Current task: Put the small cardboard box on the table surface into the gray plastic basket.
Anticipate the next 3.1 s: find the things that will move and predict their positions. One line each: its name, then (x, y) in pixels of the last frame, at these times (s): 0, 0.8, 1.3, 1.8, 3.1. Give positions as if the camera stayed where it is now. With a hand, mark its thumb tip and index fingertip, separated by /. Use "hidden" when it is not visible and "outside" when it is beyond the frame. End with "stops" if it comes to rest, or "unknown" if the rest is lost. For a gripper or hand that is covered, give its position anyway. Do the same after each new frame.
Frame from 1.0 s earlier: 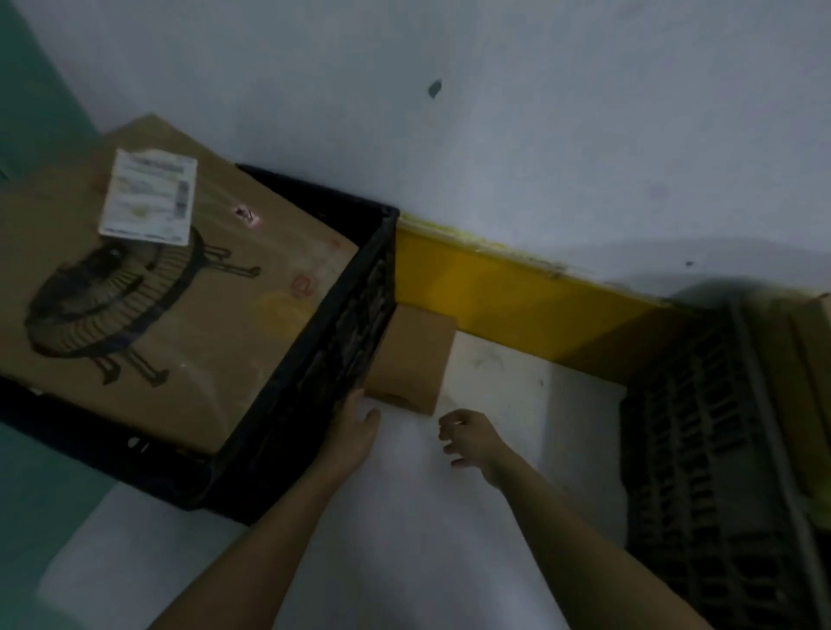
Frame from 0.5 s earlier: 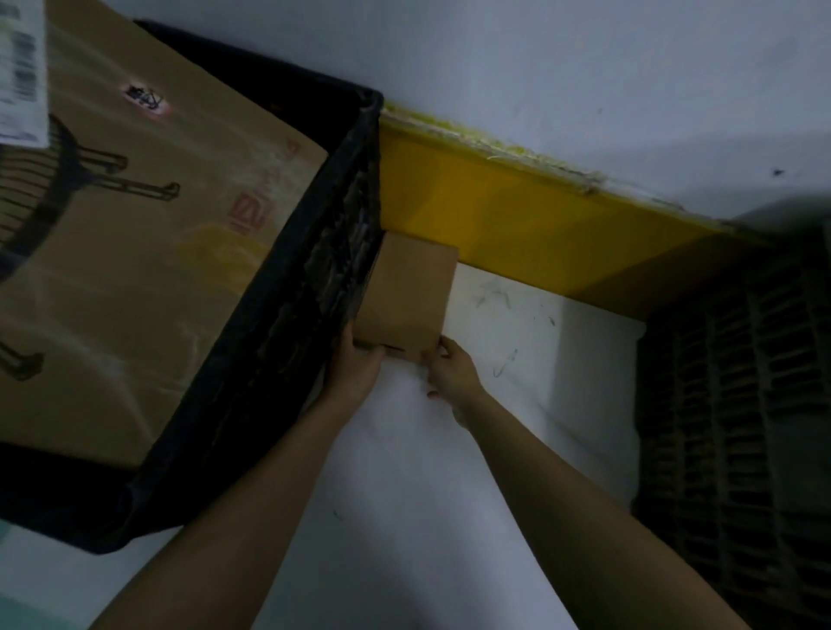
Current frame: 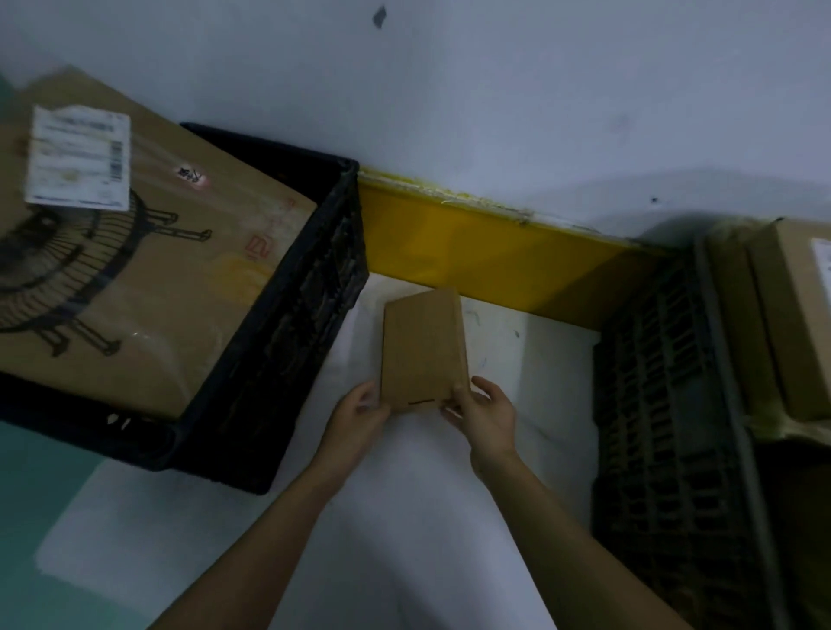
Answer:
small flat cardboard box with shipping label: (423, 348) (505, 520) (555, 548) (724, 555) outside
left hand: (387, 401)/(384, 379) (464, 528)/(439, 483) (465, 589)/(448, 476) outside/(522, 435) outside
right hand: (456, 383)/(467, 378) (510, 583)/(509, 542) (624, 570)/(645, 536) (769, 597)/(761, 545) outside

